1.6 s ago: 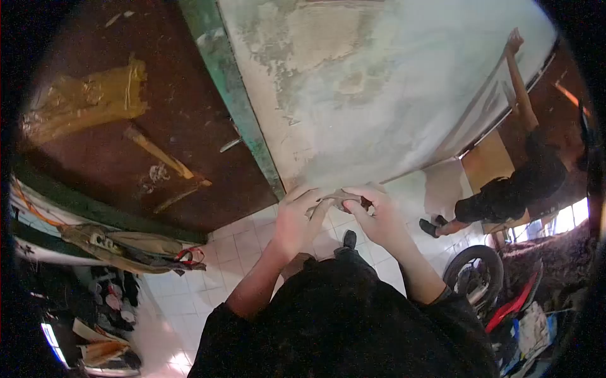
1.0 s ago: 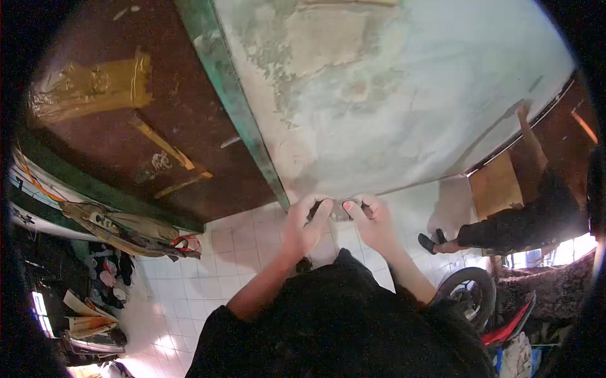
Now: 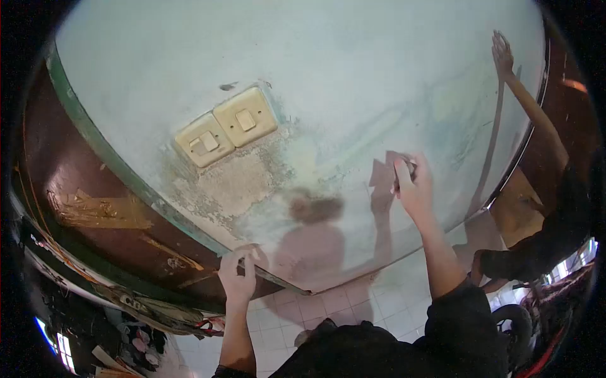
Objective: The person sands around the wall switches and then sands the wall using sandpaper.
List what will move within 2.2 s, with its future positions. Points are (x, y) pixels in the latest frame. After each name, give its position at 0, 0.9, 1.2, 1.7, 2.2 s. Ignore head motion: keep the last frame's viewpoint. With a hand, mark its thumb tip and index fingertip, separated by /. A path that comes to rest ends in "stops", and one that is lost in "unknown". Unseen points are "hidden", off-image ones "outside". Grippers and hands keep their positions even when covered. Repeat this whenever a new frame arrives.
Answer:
folded piece of sandpaper: (408, 169) (388, 132) (376, 135) (384, 121) (366, 141)
left hand: (250, 257)/(249, 254) (251, 243)/(254, 237) (252, 242)/(255, 236) (252, 238)/(255, 234) (274, 223)/(272, 212)
right hand: (400, 163)/(399, 164) (393, 130)/(389, 130) (387, 132)/(383, 134) (391, 125)/(384, 124) (379, 139)/(371, 135)

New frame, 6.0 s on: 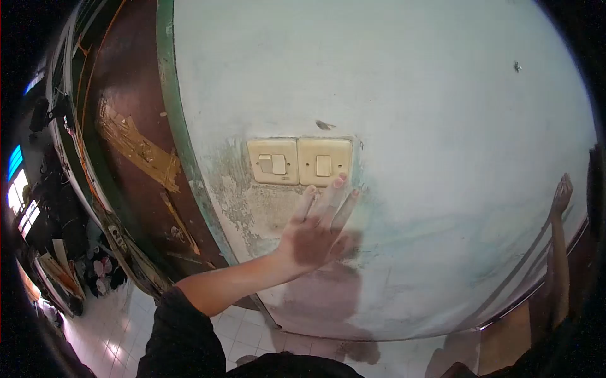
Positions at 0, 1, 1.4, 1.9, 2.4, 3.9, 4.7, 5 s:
folded piece of sandpaper: hidden hidden (399, 250) (365, 205) (364, 202) (364, 207) (363, 201) (368, 192)

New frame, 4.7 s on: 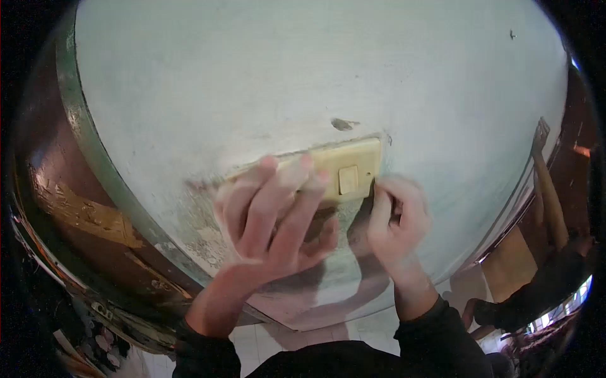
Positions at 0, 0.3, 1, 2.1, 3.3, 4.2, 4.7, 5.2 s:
folded piece of sandpaper: (396, 210) (400, 198) (395, 206) (400, 192) (387, 214) (382, 226) (381, 220) (379, 220)
left hand: (330, 222)/(315, 181) (337, 205)/(319, 156) (328, 202)/(320, 155) (338, 201)/(320, 154) (334, 197)/(324, 155) (339, 200)/(322, 154) (333, 198)/(326, 152) (336, 202)/(323, 152)
right hand: (380, 189)/(380, 180) (382, 180)/(382, 172) (382, 184)/(381, 177) (387, 176)/(386, 166) (377, 185)/(372, 175) (367, 209)/(371, 203) (371, 200)/(374, 193) (367, 199)/(370, 194)

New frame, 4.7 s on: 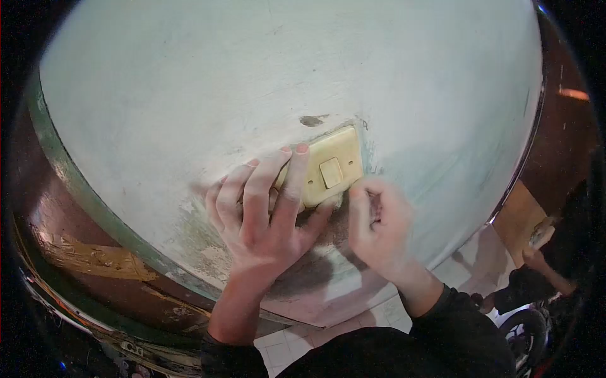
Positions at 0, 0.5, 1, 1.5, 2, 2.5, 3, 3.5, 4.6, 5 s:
folded piece of sandpaper: (374, 207) (371, 208) (387, 200) (388, 198) (387, 200) (380, 204) (369, 212) (372, 208) (391, 182) (379, 198)
left hand: (319, 196)/(300, 154) (323, 199)/(297, 154) (323, 192)/(308, 149) (305, 191)/(300, 151) (309, 198)/(303, 156) (305, 199)/(300, 158) (309, 201)/(300, 159) (310, 200)/(303, 156) (301, 203)/(289, 162) (301, 200)/(295, 160)
right hand: (359, 189)/(361, 182) (355, 189)/(357, 184) (367, 181)/(369, 176) (372, 177)/(372, 173) (372, 178)/(370, 177) (365, 182)/(365, 177) (357, 189)/(357, 184) (360, 184)/(362, 181) (374, 168)/(376, 165) (359, 182)/(360, 178)

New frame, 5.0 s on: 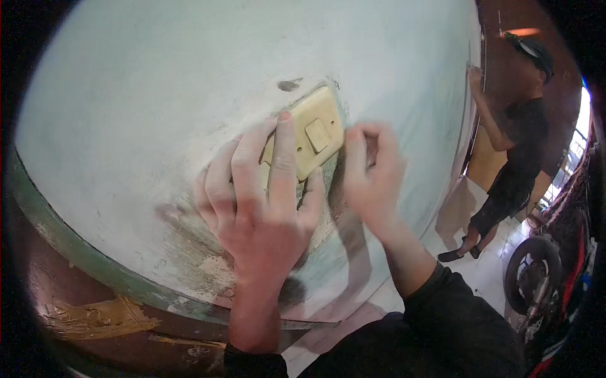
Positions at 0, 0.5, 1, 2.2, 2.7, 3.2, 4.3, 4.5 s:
folded piece of sandpaper: (371, 151) (366, 157) (362, 160) (371, 154) (366, 161) (368, 161) (363, 165) (370, 164)

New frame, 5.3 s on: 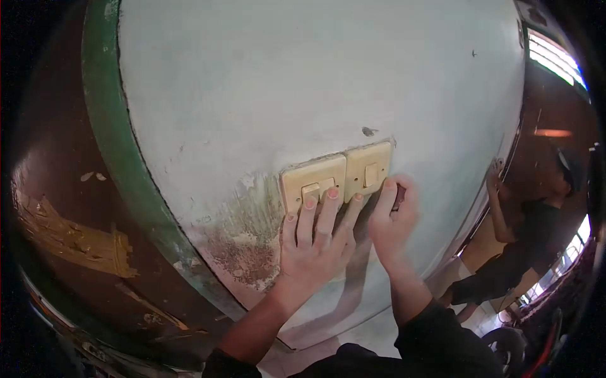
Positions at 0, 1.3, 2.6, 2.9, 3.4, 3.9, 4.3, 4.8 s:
folded piece of sandpaper: (400, 196) (395, 207) (378, 229) hidden hidden hidden outside outside
left hand: (342, 231)/(356, 200) (349, 226)/(362, 197) (353, 234)/(358, 204) (324, 289)/(336, 273) (289, 311)/(288, 295) (318, 295)/(318, 282) (314, 299)/(321, 290) (317, 306)/(321, 298)
right hand: (380, 190)/(380, 184) (389, 187)/(386, 187) (374, 218)/(373, 217) (400, 312)/(401, 308) outside outside outside outside

